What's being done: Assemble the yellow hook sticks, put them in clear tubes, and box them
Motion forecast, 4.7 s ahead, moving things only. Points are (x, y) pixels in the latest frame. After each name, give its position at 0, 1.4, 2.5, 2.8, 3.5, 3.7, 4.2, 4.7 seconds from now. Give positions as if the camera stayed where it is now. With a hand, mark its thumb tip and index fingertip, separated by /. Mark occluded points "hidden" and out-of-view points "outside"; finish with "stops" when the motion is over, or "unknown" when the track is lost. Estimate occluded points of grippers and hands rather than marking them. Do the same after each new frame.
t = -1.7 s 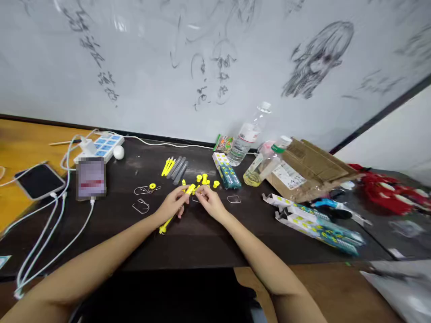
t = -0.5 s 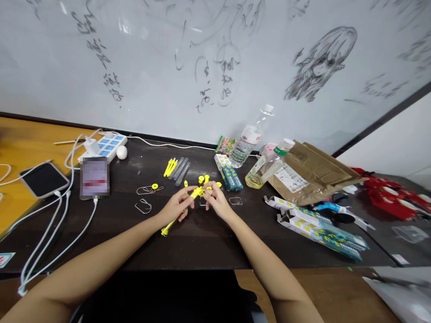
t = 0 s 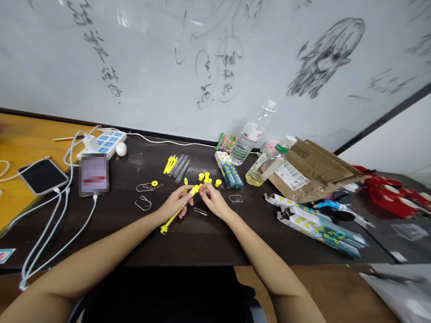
yellow hook stick with clear tube: (180, 209) (182, 200) (182, 212) (182, 212) (177, 204) (177, 207) (181, 211) (178, 212)
thin rubber band: (201, 212) (201, 212) (201, 212) (201, 212) (201, 212) (201, 212) (208, 219) (198, 205)
left hand: (193, 194)/(195, 188) (190, 183)/(190, 172) (194, 198)/(196, 186) (193, 197)/(196, 187) (187, 189)/(187, 179) (188, 191)/(188, 181) (194, 197)/(194, 189) (192, 197)/(191, 188)
right hand: (200, 193)/(200, 193) (199, 197)/(194, 193) (199, 192)/(196, 194) (199, 192)/(195, 195) (198, 217)/(194, 207) (201, 222)/(195, 214) (204, 214)/(202, 214) (200, 202)/(195, 200)

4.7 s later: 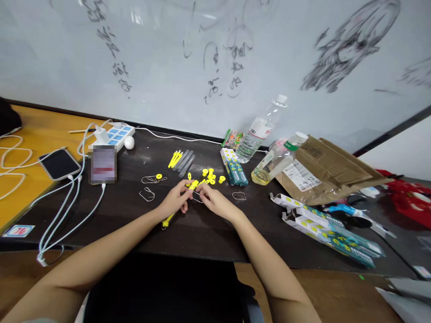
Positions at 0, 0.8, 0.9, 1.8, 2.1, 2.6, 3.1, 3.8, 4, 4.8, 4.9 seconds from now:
thin rubber band: (197, 197) (198, 196) (198, 197) hidden hidden (196, 181) stops
left hand: (194, 191)/(194, 183) (195, 192)/(196, 186) (196, 193)/(197, 188) (196, 194)/(197, 192) (198, 193)/(199, 191) (196, 187)/(195, 188) (195, 187)/(195, 191) (193, 188)/(195, 193) (194, 186)/(196, 193) (194, 188)/(200, 194) (194, 187)/(198, 197)
right hand: (202, 196)/(197, 194) (202, 192)/(194, 189) (201, 193)/(194, 190) (196, 196)/(195, 195) (199, 191)/(195, 192) (198, 190)/(200, 193) (198, 191)/(202, 194) (197, 191)/(201, 194) (198, 190)/(202, 194) (205, 183)/(204, 189) (205, 185)/(203, 184)

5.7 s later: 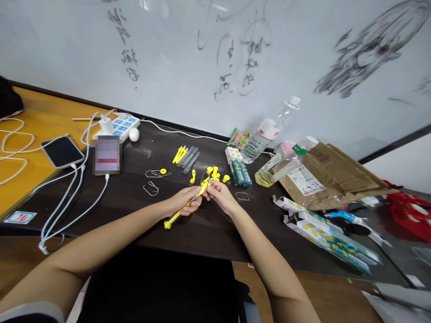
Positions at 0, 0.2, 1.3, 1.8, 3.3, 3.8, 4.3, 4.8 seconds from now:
yellow hook stick with clear tube: (187, 205) (187, 204) (189, 190) (194, 196) (230, 184) (219, 182) (215, 178) (229, 179)
left hand: (203, 187)/(205, 196) (204, 187)/(203, 194) (195, 185)/(200, 176) (201, 189)/(202, 179) (207, 210)/(208, 199) (211, 204)/(213, 210) (209, 204)/(202, 208) (210, 226)/(208, 225)
right hand: (207, 187)/(206, 190) (206, 187)/(205, 189) (208, 184)/(201, 182) (209, 183)/(206, 180) (245, 168)/(239, 167) (221, 180)/(216, 171) (213, 182)/(210, 175) (230, 172)/(228, 168)

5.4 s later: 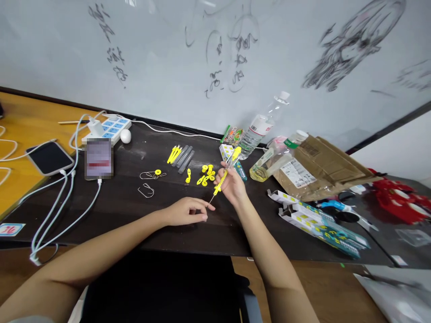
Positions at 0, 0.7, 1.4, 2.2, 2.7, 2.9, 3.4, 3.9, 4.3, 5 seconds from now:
yellow hook stick with clear tube: (226, 174) (220, 175) (201, 181) (210, 184) (200, 174) (196, 173) (194, 173) (189, 168) (189, 166) (183, 195)
long white and teal carton with yellow dots: (329, 223) (329, 223) (329, 223) (337, 229) (348, 224) (255, 210) (224, 202) (226, 202) (233, 203) (226, 208)
left hand: (207, 220)/(205, 224) (207, 224)/(207, 228) (202, 194)/(200, 195) (201, 197)/(204, 191) (195, 187)/(195, 184) (197, 190)/(192, 182) (198, 188)/(191, 182) (194, 183)/(187, 178) (182, 177)/(182, 174) (177, 200)/(179, 191)
right hand: (226, 170)/(223, 165) (220, 172)/(217, 166) (201, 186)/(196, 180) (301, 208)/(297, 203) (287, 196)/(290, 190) (228, 190)/(222, 191) (200, 186)/(195, 188) (194, 197)/(196, 186) (198, 192)/(202, 180) (189, 206)/(192, 194)

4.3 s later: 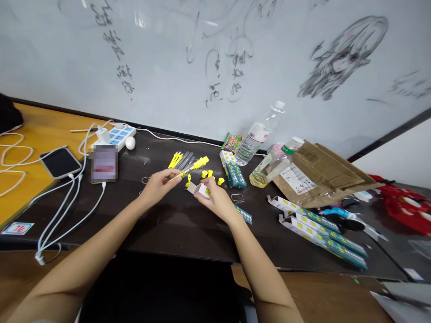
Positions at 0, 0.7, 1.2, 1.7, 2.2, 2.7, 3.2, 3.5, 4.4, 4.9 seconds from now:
yellow hook stick with clear tube: (187, 170) (181, 198) (190, 193) (189, 194) (185, 198) (191, 195) (190, 195) hidden hidden hidden
long white and teal carton with yellow dots: (226, 205) (220, 210) (228, 208) (226, 209) (226, 212) (228, 211) (225, 211) (225, 211) (202, 194) (196, 194)
left hand: (181, 180)/(181, 178) (176, 203)/(178, 194) (186, 185)/(187, 176) (185, 203)/(181, 206) (181, 197)/(178, 203) (178, 188)/(182, 195) (180, 190)/(183, 194) (192, 199)/(192, 205) (174, 180)/(176, 178) (169, 176)/(169, 173)
right hand: (196, 196)/(200, 184) (187, 209)/(191, 198) (190, 203)/(194, 190) (189, 203)/(194, 191) (188, 207)/(192, 195) (190, 204)/(193, 191) (190, 204)/(193, 191) (190, 204)/(192, 189) (201, 203)/(206, 191) (191, 200)/(198, 191)

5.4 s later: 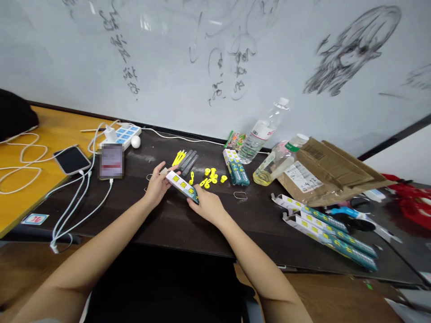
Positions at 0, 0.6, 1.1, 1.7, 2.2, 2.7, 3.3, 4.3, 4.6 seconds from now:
long white and teal carton with yellow dots: (189, 191) (191, 193) (197, 200) (208, 206) (244, 169) (238, 165) (238, 162) stops
left hand: (170, 170)/(169, 163) (171, 171)/(178, 166) (185, 183)/(185, 171) (192, 191)/(187, 172) (197, 200)/(194, 175) (198, 206)/(201, 182) (195, 206)/(202, 187) (188, 179)/(188, 179) (184, 178)/(185, 177)
right hand: (190, 200)/(193, 190) (190, 200)/(193, 192) (191, 199)/(184, 182) (196, 202)/(186, 185) (234, 158)/(235, 147) (234, 162)/(239, 153) (238, 167)/(242, 160) (205, 180)/(203, 174) (210, 178)/(207, 171)

